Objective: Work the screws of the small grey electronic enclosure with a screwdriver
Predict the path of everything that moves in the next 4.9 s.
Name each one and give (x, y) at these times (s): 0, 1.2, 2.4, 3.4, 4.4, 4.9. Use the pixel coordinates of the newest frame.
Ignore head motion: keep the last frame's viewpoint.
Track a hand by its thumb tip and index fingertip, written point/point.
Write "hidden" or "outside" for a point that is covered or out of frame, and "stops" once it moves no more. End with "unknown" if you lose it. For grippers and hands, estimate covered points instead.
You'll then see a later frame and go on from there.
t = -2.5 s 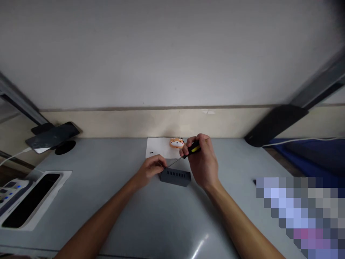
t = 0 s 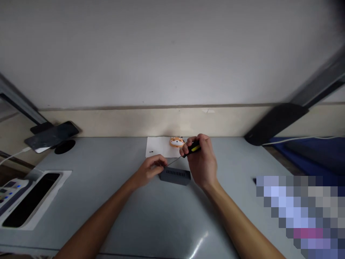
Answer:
black and yellow screwdriver: (189, 151) (175, 147) (178, 147) (183, 149) stops
right hand: (203, 135)/(199, 142) (186, 136)/(178, 131) (195, 132)/(180, 134) (199, 134)/(187, 139) stops

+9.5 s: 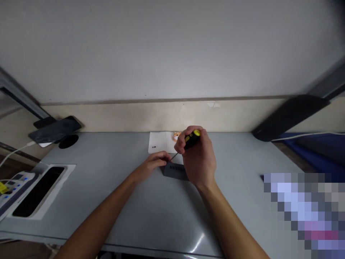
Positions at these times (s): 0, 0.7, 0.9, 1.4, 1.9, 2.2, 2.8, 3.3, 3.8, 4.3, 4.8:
black and yellow screwdriver: (187, 145) (182, 144) (182, 145) (179, 143) (182, 144) (185, 144) (188, 143) stops
right hand: (203, 127)/(189, 135) (202, 129)/(189, 129) (195, 132)/(188, 135) (192, 134)/(186, 126) (197, 130)/(186, 134) (206, 127)/(190, 132) (212, 124)/(192, 135) (207, 124)/(191, 136) (206, 124)/(189, 136) (208, 124)/(190, 136) (209, 123)/(192, 136)

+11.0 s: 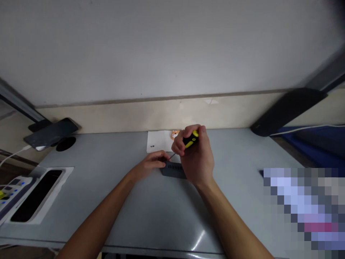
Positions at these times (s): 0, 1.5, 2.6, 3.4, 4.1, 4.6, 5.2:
black and yellow screwdriver: (184, 145) (190, 142) (187, 151) (193, 149) (202, 146) (199, 147) (198, 148)
small grey electronic enclosure: (175, 170) (168, 187) (156, 175) (158, 179) stops
left hand: (166, 165)/(170, 163) (170, 176)/(175, 163) (160, 159)/(166, 165) (164, 161)/(170, 165) (157, 148)/(153, 154) (150, 148)/(151, 148) (151, 148)/(153, 148)
right hand: (205, 123)/(189, 137) (203, 121)/(192, 132) (191, 138)/(192, 147) (199, 132)/(201, 143) (215, 135)/(218, 141) (210, 137)/(213, 142) (207, 137)/(211, 141)

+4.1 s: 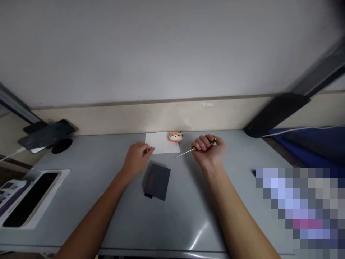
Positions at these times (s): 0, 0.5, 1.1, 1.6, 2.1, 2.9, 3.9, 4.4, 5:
black and yellow screwdriver: (198, 147) (195, 148) (194, 149) (194, 149) (195, 149) (196, 149) (193, 151) (205, 145) (184, 150)
small grey electronic enclosure: (157, 181) (157, 181) (157, 181) (157, 181) (157, 181) (158, 182) (174, 172) (176, 167) (172, 168)
left hand: (155, 150)/(151, 156) (148, 150)/(149, 150) (149, 150)/(151, 149) (148, 151)/(154, 150) (145, 152)/(152, 149) (166, 171)/(170, 169) (173, 184)/(177, 163) (178, 177)/(177, 159) (175, 184)/(176, 159)
right hand: (210, 137)/(213, 143) (206, 139)/(209, 143) (203, 139)/(207, 143) (203, 138)/(207, 142) (204, 139)/(208, 142) (206, 139)/(210, 143) (190, 134)/(194, 141) (215, 130)/(214, 141) (182, 138)/(183, 149)

